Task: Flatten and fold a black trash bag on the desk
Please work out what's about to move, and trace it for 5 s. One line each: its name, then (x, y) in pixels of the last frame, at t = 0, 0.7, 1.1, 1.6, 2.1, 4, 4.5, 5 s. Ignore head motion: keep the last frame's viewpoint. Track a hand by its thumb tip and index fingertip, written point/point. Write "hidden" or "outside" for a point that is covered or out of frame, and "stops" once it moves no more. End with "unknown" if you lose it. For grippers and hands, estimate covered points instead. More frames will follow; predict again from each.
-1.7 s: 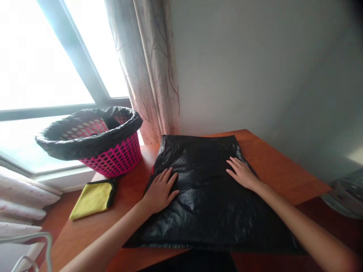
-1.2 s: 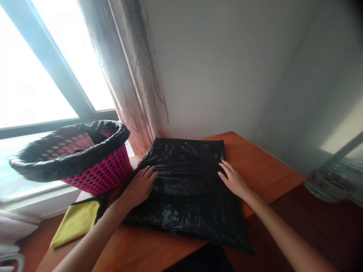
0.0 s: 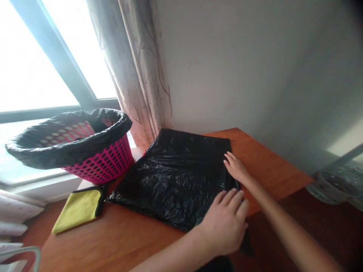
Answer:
black plastic trash bag: (183, 178) (183, 181) (188, 184) (187, 182) (185, 185) (202, 194) (181, 201) (179, 199)
left hand: (251, 225)/(250, 202) (210, 147)/(208, 144) (164, 138)/(167, 138) (181, 150)/(181, 148) (244, 249)/(243, 238) (177, 223)/(182, 213) (131, 209)/(130, 200) (124, 209)/(115, 199)
right hand: (225, 161)/(223, 154) (223, 173)/(223, 165) (223, 173)/(223, 165) (223, 173)/(223, 165) (224, 176)/(224, 168) (258, 139)/(255, 143) (201, 142)/(199, 143) (205, 145)/(203, 141)

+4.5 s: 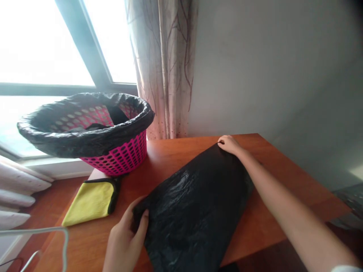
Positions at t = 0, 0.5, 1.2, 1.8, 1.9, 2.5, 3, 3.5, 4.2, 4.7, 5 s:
black plastic trash bag: (199, 208) (196, 204) (200, 204) (199, 203) (199, 202) (200, 201) (188, 191) (182, 184) (180, 185) (179, 180) (180, 180)
left hand: (148, 212)/(145, 199) (139, 209)/(128, 195) (179, 225)/(178, 196) (180, 226)/(182, 197) (183, 228)/(189, 206) (166, 239)/(192, 225) (151, 245)/(153, 231) (138, 209)/(138, 203) (130, 214)/(109, 199) (163, 211)/(162, 188) (163, 210)/(165, 186)
right hand: (220, 144)/(218, 144) (224, 147)/(222, 143) (213, 159)/(212, 150) (218, 166)/(211, 157) (225, 181)/(212, 177) (232, 209)/(223, 211) (221, 176)/(207, 176) (235, 148)/(235, 142) (228, 151)/(226, 148) (226, 150)/(223, 148) (224, 151)/(220, 147)

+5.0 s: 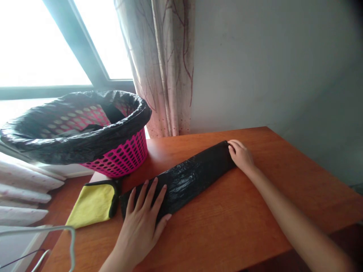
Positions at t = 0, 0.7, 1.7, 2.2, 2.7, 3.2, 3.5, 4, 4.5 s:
black plastic trash bag: (183, 180) (188, 179) (185, 176) (198, 193) (187, 201) (190, 214) (187, 208) (143, 217) (139, 227)
left hand: (166, 213)/(167, 187) (163, 206)/(165, 184) (193, 190)/(200, 182) (205, 194)/(208, 183) (180, 195)/(186, 181) (179, 211)/(184, 191) (208, 215)/(202, 191) (162, 219)/(157, 197) (206, 219)/(209, 212)
right hand: (229, 148)/(225, 143) (216, 159)/(214, 149) (232, 150)/(230, 153) (221, 125)/(219, 123) (201, 207)/(192, 212) (206, 233)/(199, 232) (221, 191)/(214, 188) (220, 197)/(212, 193) (213, 195)/(203, 195)

